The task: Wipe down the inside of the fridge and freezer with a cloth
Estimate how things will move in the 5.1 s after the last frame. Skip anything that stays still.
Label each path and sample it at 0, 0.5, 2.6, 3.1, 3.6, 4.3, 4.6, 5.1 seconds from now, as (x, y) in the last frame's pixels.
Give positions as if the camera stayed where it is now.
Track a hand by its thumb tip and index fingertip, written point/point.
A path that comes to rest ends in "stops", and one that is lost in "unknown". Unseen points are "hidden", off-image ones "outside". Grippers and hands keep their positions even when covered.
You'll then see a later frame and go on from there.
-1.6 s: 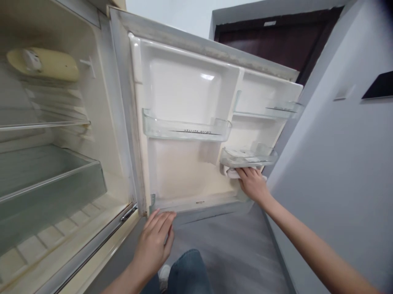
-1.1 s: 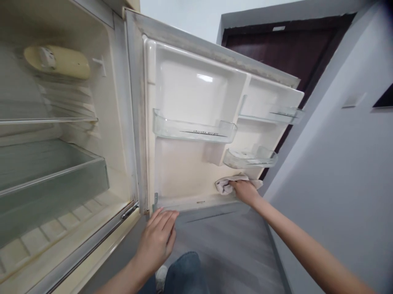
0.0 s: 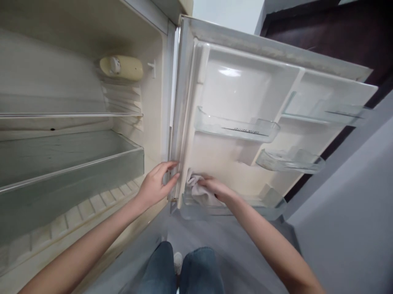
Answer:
white cleaning cloth: (199, 189) (189, 192) hidden (259, 192) (252, 200) (205, 191) (197, 199) (338, 217)
upper fridge door: (258, 135) (257, 133) (240, 128) (237, 128) (253, 130) (261, 131) (262, 130) (250, 127)
left hand: (176, 176)/(176, 165) (187, 170)/(183, 150) stops
right hand: (198, 185)/(191, 184) (191, 194)/(186, 190) unknown

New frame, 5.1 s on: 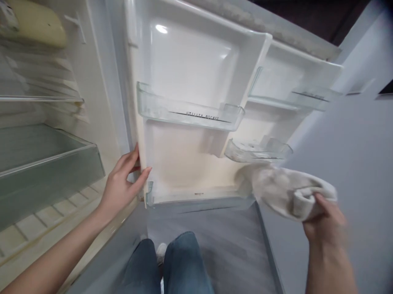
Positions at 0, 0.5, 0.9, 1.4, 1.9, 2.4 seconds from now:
white cleaning cloth: (292, 193) (261, 192) (224, 211) (163, 215) (220, 207) (240, 196)
right hand: (313, 194)/(309, 184) (263, 198)/(257, 191) (203, 211)/(218, 207) (156, 218)/(157, 213) (202, 210)/(206, 207) (254, 195)/(250, 187)

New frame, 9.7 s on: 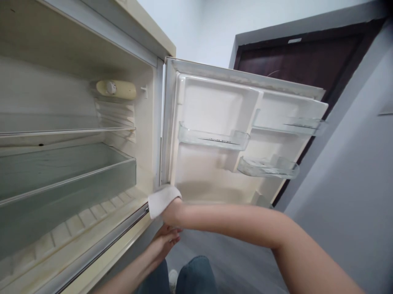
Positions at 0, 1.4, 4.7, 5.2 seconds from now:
upper fridge door: (236, 143) (223, 145) hidden hidden
left hand: (179, 233)/(178, 220) (175, 209)/(177, 208) outside outside

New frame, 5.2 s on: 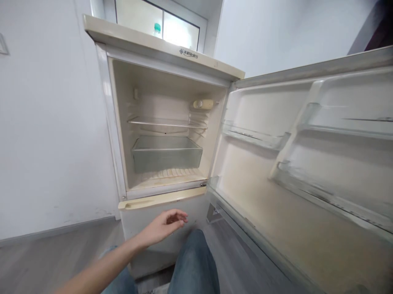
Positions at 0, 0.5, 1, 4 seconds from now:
white cleaning cloth: hidden hidden outside (175, 247)
upper fridge door: hidden hidden (233, 155) (184, 116)
left hand: (185, 222)/(188, 219) outside/(188, 272) outside/(154, 255) (130, 200)/(125, 195)

